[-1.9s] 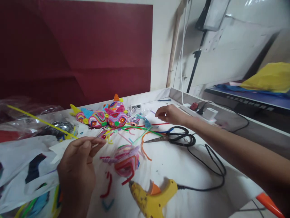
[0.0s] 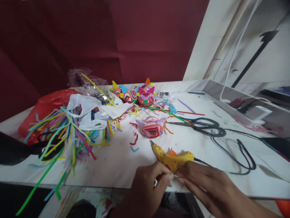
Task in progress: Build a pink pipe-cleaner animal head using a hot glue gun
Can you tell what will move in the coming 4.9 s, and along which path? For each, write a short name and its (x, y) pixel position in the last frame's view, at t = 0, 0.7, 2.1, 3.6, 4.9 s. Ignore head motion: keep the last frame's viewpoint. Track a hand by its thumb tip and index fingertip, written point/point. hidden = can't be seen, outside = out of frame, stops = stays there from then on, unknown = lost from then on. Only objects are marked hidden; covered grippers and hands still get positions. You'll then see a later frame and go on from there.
pink pipe-cleaner animal head: (152, 128) (152, 128) (152, 120) (153, 121) (154, 121)
mint green pipe cleaner: (175, 176) (169, 162) (158, 126) (188, 130) (170, 131)
left hand: (168, 174)/(170, 183) (153, 158)/(156, 158) (154, 129)/(148, 120) (149, 124)/(146, 121) (157, 129)/(150, 119)
right hand: (186, 183)/(169, 175) (173, 162)/(174, 170) (164, 127)/(161, 130) (159, 129)/(154, 129) (177, 131)/(171, 132)

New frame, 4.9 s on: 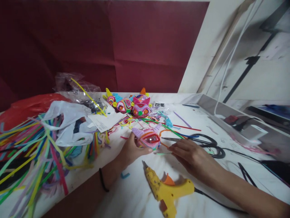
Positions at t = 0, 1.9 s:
left hand: (152, 149)/(144, 135) (148, 146)/(139, 131)

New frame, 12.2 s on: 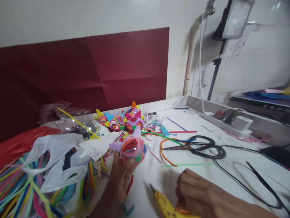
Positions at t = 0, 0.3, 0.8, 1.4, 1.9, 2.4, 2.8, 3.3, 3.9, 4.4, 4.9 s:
pink pipe-cleaner animal head: (132, 149) (129, 147) (129, 148) (133, 151) (133, 153) (133, 154) (132, 154) (132, 155) (134, 156) stops
yellow hot glue gun: (170, 210) (178, 213) stops
mint green pipe cleaner: (188, 165) (177, 165) (165, 166) (143, 161) (135, 163) hidden hidden hidden (137, 163) (137, 163) (138, 165)
left hand: (135, 156)/(124, 139) (133, 154)/(121, 138) (135, 155)/(122, 139) (138, 160)/(127, 147) (139, 161)/(127, 145) (139, 164)/(127, 147) (134, 159)/(127, 144) (132, 157)/(127, 147) (133, 157)/(126, 144) (133, 156)/(128, 145) (134, 157)/(130, 148)
right hand: outside/(178, 217) (183, 182)/(172, 181) (170, 166)/(169, 170) (151, 162)/(152, 168) (140, 160)/(139, 163) (140, 160)/(138, 162) (141, 161)/(139, 164) (142, 163)/(137, 165) (149, 158)/(141, 163) (149, 158)/(135, 163) (149, 157)/(141, 165)

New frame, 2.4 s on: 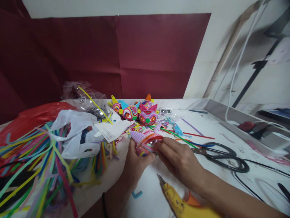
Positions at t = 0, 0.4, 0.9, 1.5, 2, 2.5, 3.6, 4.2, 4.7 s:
pink pipe-cleaner animal head: (148, 143) (149, 143) (148, 144) (150, 145) (151, 145) (151, 147) (151, 148) stops
left hand: (154, 153)/(142, 135) (150, 148)/(142, 132) (148, 146)/(142, 135) (149, 145)/(141, 133) (148, 145)/(142, 134) (150, 146)/(145, 137) (153, 148)/(145, 135) (151, 145)/(145, 134) (151, 146)/(146, 134)
right hand: (159, 150)/(154, 152) (161, 151)/(156, 154) (160, 153)/(153, 154) (167, 150)/(158, 153) (167, 150)/(153, 151) (167, 150)/(156, 155) (169, 153)/(159, 158) (168, 154)/(157, 156) (169, 155)/(159, 158)

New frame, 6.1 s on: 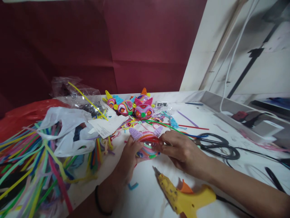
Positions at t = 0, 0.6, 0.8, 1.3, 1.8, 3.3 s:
left hand: (145, 142)/(143, 132) (146, 143)/(143, 131) (145, 143)/(144, 131) (144, 141)/(143, 131) (152, 148)/(147, 137) (151, 148)/(144, 137)
right hand: (163, 147)/(154, 151) (163, 148)/(156, 154) (163, 148)/(156, 154) (164, 148)/(154, 153) (163, 150)/(155, 154) (157, 149)/(160, 141)

